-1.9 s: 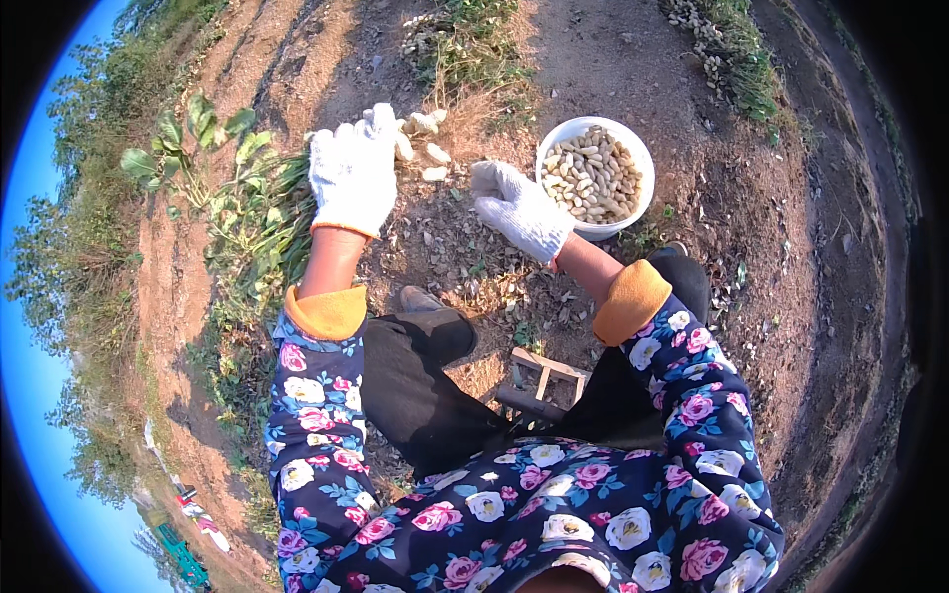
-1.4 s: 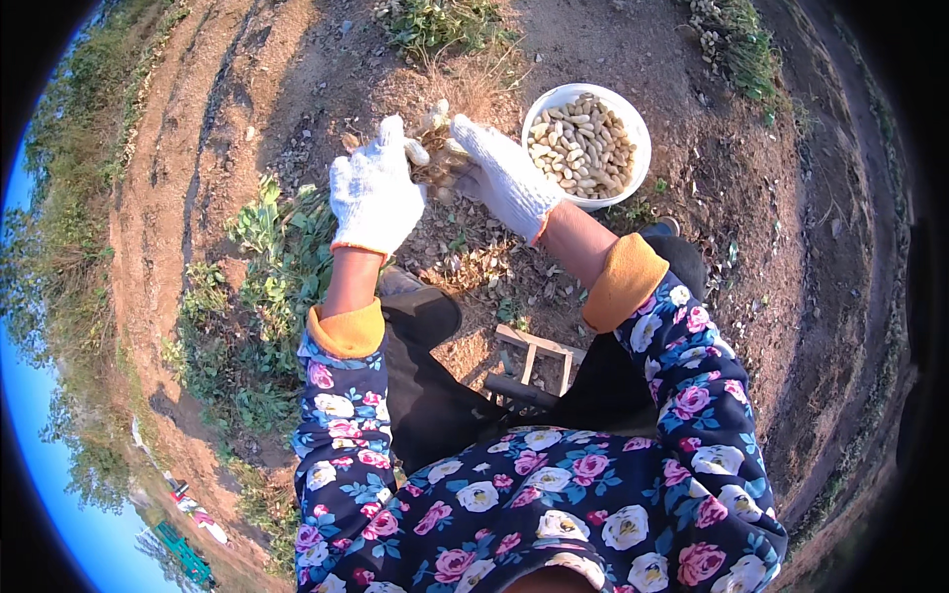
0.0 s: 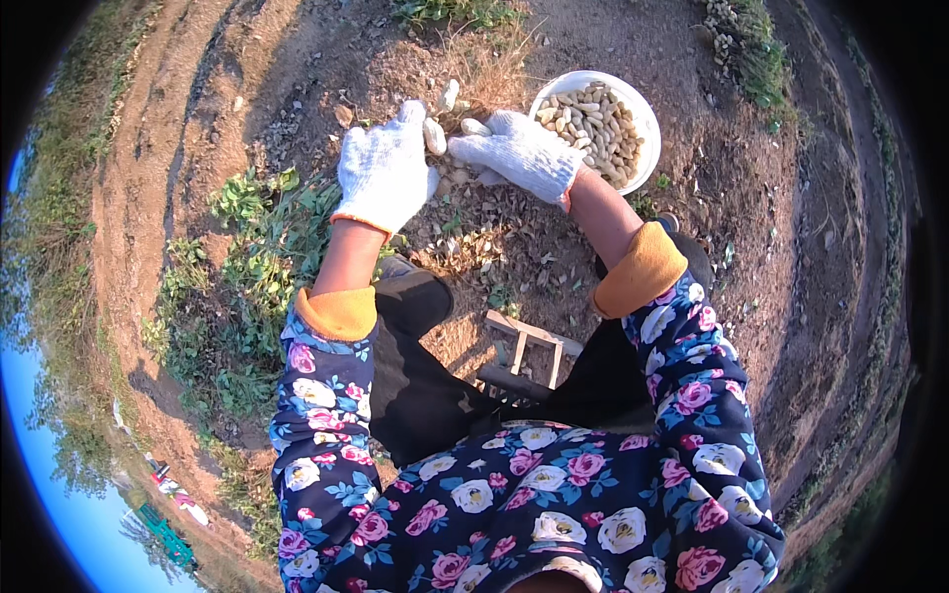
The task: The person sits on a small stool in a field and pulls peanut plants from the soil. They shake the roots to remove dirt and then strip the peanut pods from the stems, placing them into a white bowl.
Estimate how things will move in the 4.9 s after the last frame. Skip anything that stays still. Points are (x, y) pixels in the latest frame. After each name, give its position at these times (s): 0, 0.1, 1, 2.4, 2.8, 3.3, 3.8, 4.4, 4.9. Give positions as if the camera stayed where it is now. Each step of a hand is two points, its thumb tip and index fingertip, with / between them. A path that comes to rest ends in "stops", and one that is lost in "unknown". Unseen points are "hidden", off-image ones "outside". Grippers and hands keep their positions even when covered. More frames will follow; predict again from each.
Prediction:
leafy peanut plant with roots and pods: (322, 211) (321, 212) (339, 202) (319, 210) (342, 194) (338, 188) (349, 206) (321, 217) (419, 159)
left hand: (429, 167)/(424, 133) (423, 168)/(419, 135) (451, 172)/(451, 130) (424, 140)/(423, 110) (462, 157)/(455, 134) (439, 147)/(438, 109) (476, 148)/(469, 110) (416, 142)/(418, 98) (402, 152)/(396, 103)
right hand: (449, 147)/(469, 166) (451, 154)/(469, 168) (467, 183)/(483, 172) (505, 142)/(533, 125) (464, 167)/(482, 186) (467, 138)/(483, 155) (489, 137)/(485, 135) (587, 87)/(583, 84) (560, 236)/(560, 236)

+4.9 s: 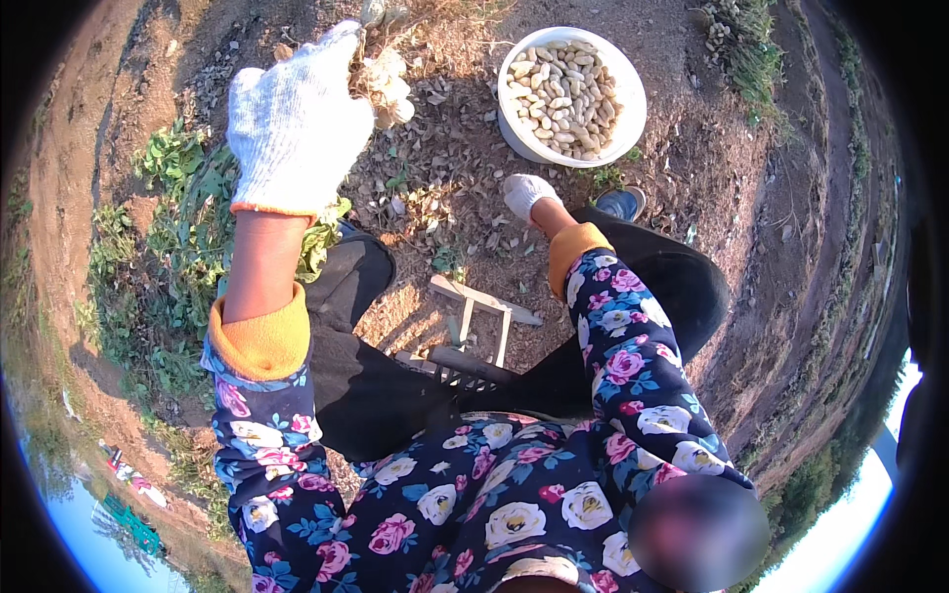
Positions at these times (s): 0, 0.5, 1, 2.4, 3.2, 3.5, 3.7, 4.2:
leafy peanut plant with roots and pods: (368, 101) (299, 124) (329, 108) (348, 80) (334, 117) (325, 127) (331, 120) (358, 124)
left hand: (348, 92)/(348, 33) (275, 131)/(268, 67) (331, 102)/(310, 47) (336, 74)/(321, 22) (309, 137)/(309, 80) (306, 145)/(298, 88) (316, 126)/(305, 62) (356, 104)/(352, 41)
right hand: (510, 195)/(509, 195) (500, 190)/(499, 182) (474, 171)/(474, 175) (508, 130)/(490, 147) (491, 162)/(495, 162) (479, 166)/(486, 171) (463, 171)/(464, 173) (495, 82)/(488, 80)

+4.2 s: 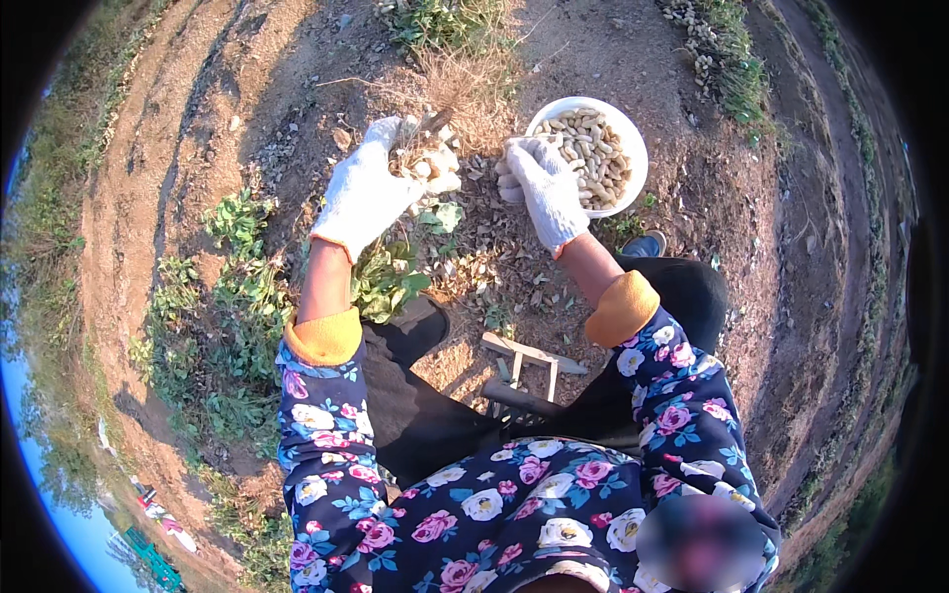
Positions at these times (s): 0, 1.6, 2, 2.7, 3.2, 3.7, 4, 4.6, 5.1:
leafy peanut plant with roots and pods: (415, 193) (492, 276) (506, 279) (477, 284) (487, 278) (475, 264) (477, 259) (476, 265) (486, 265)
left hand: (413, 177)/(405, 128) (486, 186)/(499, 185) (504, 206)/(511, 196) (450, 188)/(464, 183) (487, 222)/(486, 202) (458, 190)/(465, 185) (465, 191)/(463, 180) (454, 183)/(460, 178) (482, 203)/(481, 187)
right hand: (513, 154)/(509, 154) (480, 138)/(476, 156) (496, 137)/(503, 139) (466, 213)/(476, 197) (506, 168)/(507, 181) (505, 149)/(465, 187) (491, 161)/(480, 178) (466, 182)/(464, 171) (479, 170)/(480, 192)

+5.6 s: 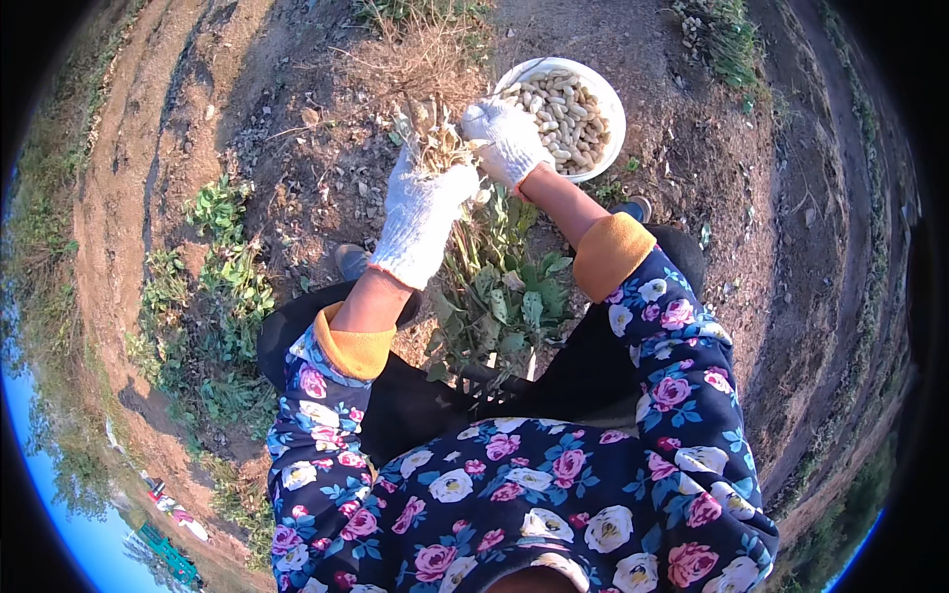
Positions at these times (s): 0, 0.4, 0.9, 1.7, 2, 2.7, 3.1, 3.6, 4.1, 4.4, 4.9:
leafy peanut plant with roots and pods: (472, 237) (474, 244) (417, 234) (401, 259) (342, 239) (274, 287) (280, 292) (305, 279) (364, 245) (400, 272) (401, 269)
left hand: (471, 172)/(461, 148) (468, 179)/(463, 160) (395, 164)/(409, 157) (388, 184)/(402, 182) (316, 169)/(298, 146) (218, 277)/(207, 254) (236, 290)/(223, 269) (258, 250)/(245, 231) (355, 171)/(336, 141) (394, 193)/(417, 184) (391, 216)/(400, 192)
right hand: (468, 134)/(472, 129) (506, 109)/(511, 107) (441, 211)/(441, 192) (543, 115)/(545, 100) (527, 206)/(520, 205) (527, 217)/(527, 206) (513, 206)/(521, 203) (492, 207)/(499, 206) (524, 139)/(516, 142) (407, 265)/(418, 194) (408, 290)/(428, 248)

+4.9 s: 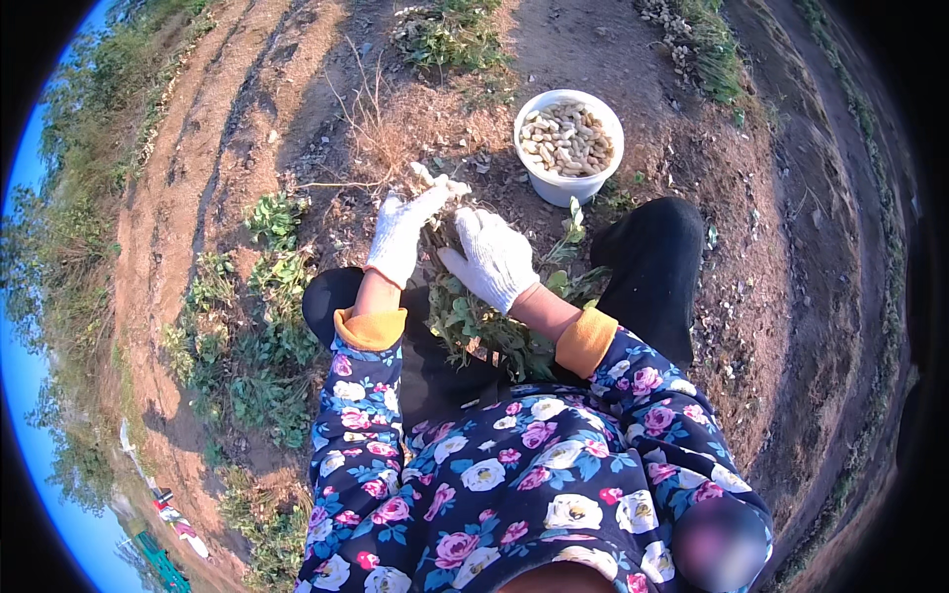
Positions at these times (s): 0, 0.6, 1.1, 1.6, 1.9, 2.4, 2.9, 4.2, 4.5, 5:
leafy peanut plant with roots and pods: (442, 237) (441, 214) (453, 231) (460, 247) (452, 237) (455, 243) (464, 240) (442, 220) (443, 225) (429, 210)
left hand: (436, 193)/(443, 181) (433, 173)/(438, 155) (460, 194)/(468, 180) (467, 196)/(476, 180) (464, 182)/(473, 165) (453, 174)/(468, 170) (472, 178)/(484, 183) (410, 154)/(430, 150) (432, 157)/(446, 155) (407, 136)/(423, 150)
right hand: (447, 254)/(464, 220) (493, 143)/(462, 154) (472, 129)/(466, 144) (485, 115)/(494, 130) (470, 118)/(459, 144) (454, 150)/(450, 143) (464, 137)/(465, 150) (465, 141)/(470, 147) (463, 145)/(466, 155) (458, 181)/(462, 172)

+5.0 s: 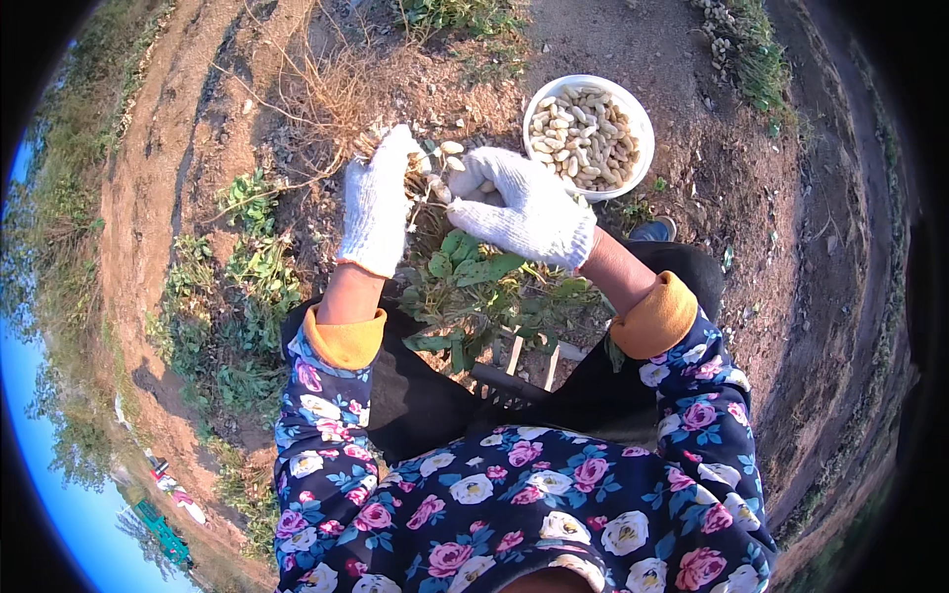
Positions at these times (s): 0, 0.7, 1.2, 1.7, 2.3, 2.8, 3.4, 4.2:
leafy peanut plant with roots and pods: (424, 208) (410, 183) (317, 173) (265, 259) stops
white bucket of peanuts: (587, 136) (587, 136) (587, 136) (587, 136) (587, 136) (584, 174) (585, 148) (645, 13)
small wooden folding stool: (522, 368) (522, 368) (522, 368) (522, 368) (549, 377) (555, 350) (437, 328) (397, 256)
left hand: (398, 134)/(418, 152) (427, 160)/(417, 137) (310, 136)/(290, 120) (249, 277)/(228, 254) (433, 341)/(428, 328) (464, 364)/(458, 363) (467, 429)/(462, 433) (480, 391)/(465, 407)
right hand: (462, 209)/(468, 191) (448, 212)/(455, 204) (531, 161)/(530, 159) (614, 112)/(611, 107) (688, 170)/(680, 167) (617, 214)/(620, 200) (632, 181)/(634, 170) (684, 35)/(683, 46)

